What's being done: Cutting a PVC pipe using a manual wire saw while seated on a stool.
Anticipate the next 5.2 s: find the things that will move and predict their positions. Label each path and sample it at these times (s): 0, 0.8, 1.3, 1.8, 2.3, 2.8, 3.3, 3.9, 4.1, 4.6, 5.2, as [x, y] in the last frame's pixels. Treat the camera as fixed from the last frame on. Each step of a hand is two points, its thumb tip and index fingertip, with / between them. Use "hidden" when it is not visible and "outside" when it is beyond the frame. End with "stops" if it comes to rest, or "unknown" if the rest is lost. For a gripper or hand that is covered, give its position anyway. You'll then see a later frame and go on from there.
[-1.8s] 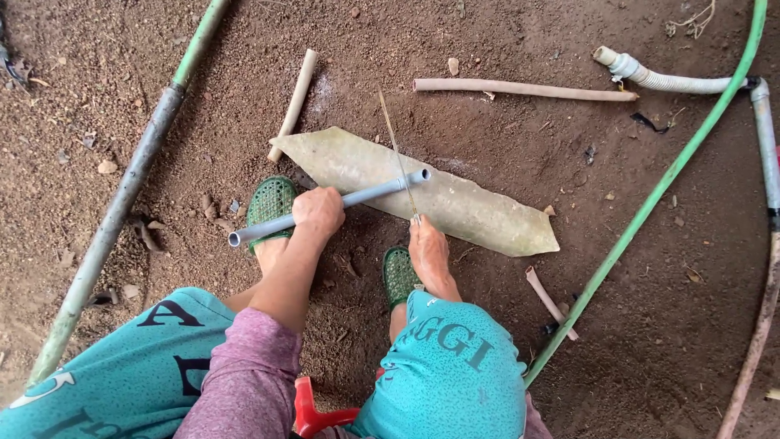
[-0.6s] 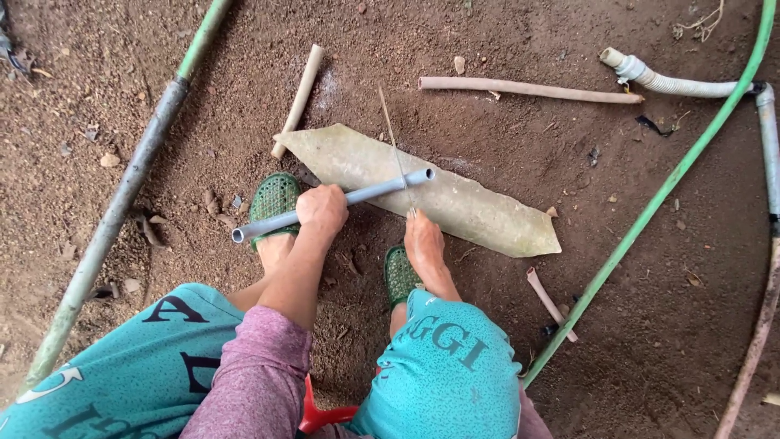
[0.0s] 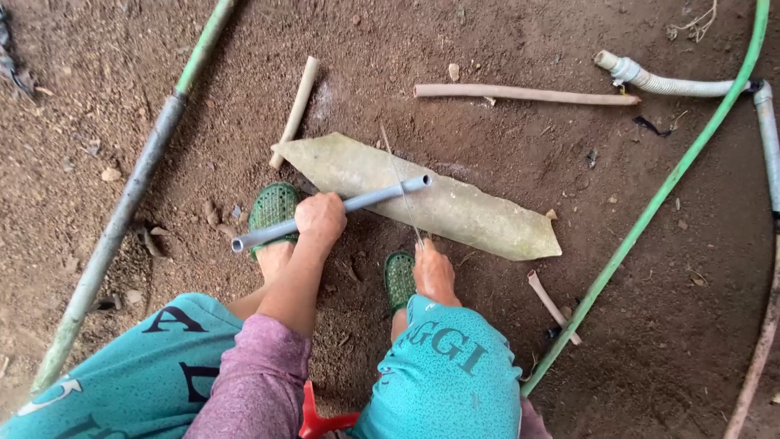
thin saw blade: [400, 182] [400, 183] [394, 168] [391, 160] [397, 175] [402, 187] [401, 177] [399, 179] [387, 163] [385, 160] [397, 178]
right hand: [416, 244]/[421, 243] [416, 248]/[421, 249] [410, 230]/[413, 230] [407, 222]/[411, 221] [418, 239]/[418, 242] [419, 250]/[425, 254] [417, 237]/[416, 243] [418, 240]/[422, 235] [413, 223]/[418, 218] [416, 220]/[413, 226] [433, 236]/[429, 238]

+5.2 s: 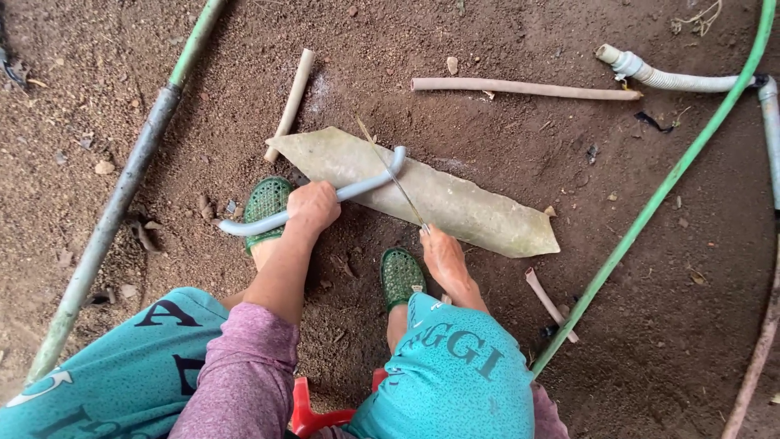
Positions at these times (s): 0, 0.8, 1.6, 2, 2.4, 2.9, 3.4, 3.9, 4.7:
thin saw blade: [391, 173] [395, 178] [392, 176] [386, 165] [385, 169] [393, 182] [403, 191] [395, 177] [399, 184]
right hand: [428, 232]/[423, 234] [428, 238]/[427, 240] [423, 236]/[422, 240] [416, 226]/[416, 228] [414, 228]/[411, 232] [423, 241]/[427, 238] [431, 250]/[435, 246] [427, 235]/[428, 239] [430, 241]/[432, 247]

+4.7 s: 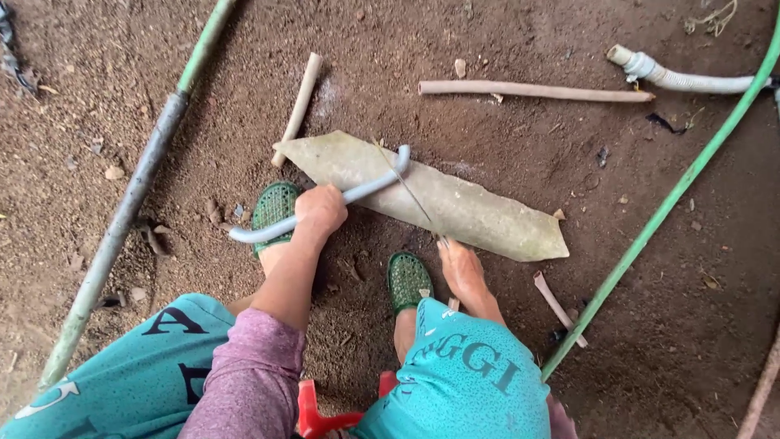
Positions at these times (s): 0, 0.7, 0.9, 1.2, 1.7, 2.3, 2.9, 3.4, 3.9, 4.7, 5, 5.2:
right hand: [437, 244]/[439, 251] [432, 234]/[424, 234] [441, 247]/[442, 256] [437, 241]/[435, 247] [442, 250]/[446, 259] [427, 235]/[428, 241] [433, 229]/[429, 244] [433, 237]/[433, 251] [425, 237]/[424, 252] [434, 245]/[433, 255] [429, 235]/[424, 241] [438, 234]/[436, 245]

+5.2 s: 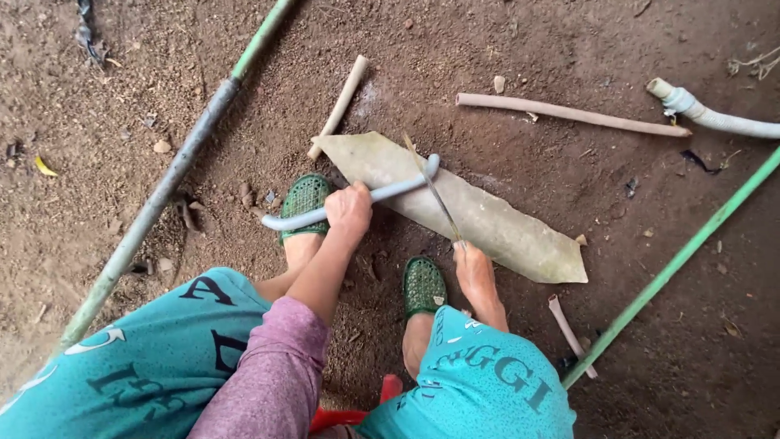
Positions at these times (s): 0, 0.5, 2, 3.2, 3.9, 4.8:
thin saw blade: [433, 188] [424, 182] [420, 175] [428, 188] [432, 196] [423, 172]
right hand: [458, 243]/[454, 254] [450, 241]/[444, 251] [442, 237]/[442, 241] [453, 244]/[453, 251] [458, 254]/[459, 267] [445, 234]/[440, 240]

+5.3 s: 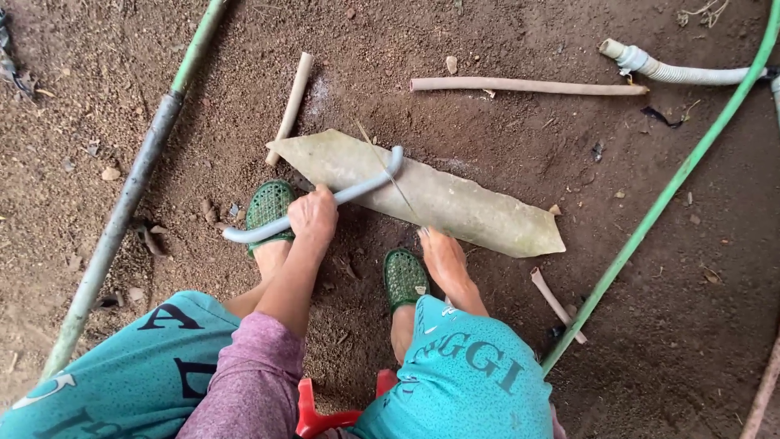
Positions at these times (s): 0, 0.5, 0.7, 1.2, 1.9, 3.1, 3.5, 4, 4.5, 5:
thin saw blade: [390, 176] [405, 194] [387, 165] [384, 163] [392, 175] [386, 165] [396, 181] [390, 173] [388, 168] [396, 182]
right hand: [424, 232]/[421, 240] [438, 249]/[440, 260] [416, 221]/[414, 228] [414, 222]/[412, 223] [420, 232]/[422, 241] [417, 223]/[415, 228] [428, 237]/[427, 247] [414, 228]/[416, 232] [416, 226]/[417, 226] [429, 238]/[427, 245]

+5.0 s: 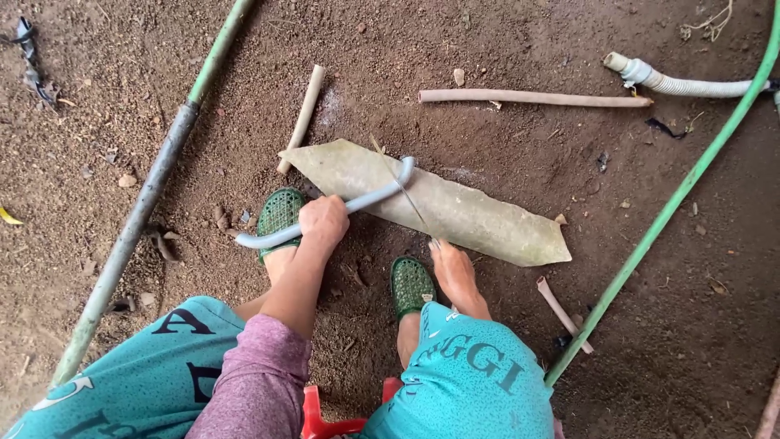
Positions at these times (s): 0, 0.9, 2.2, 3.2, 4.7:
thin saw blade: [402, 189] [405, 192] [400, 181] [401, 184] [392, 170]
right hand: [434, 245]/[432, 252] [433, 247]/[436, 249] [429, 236]/[429, 235] [432, 239]/[431, 245] [419, 227]/[422, 226]

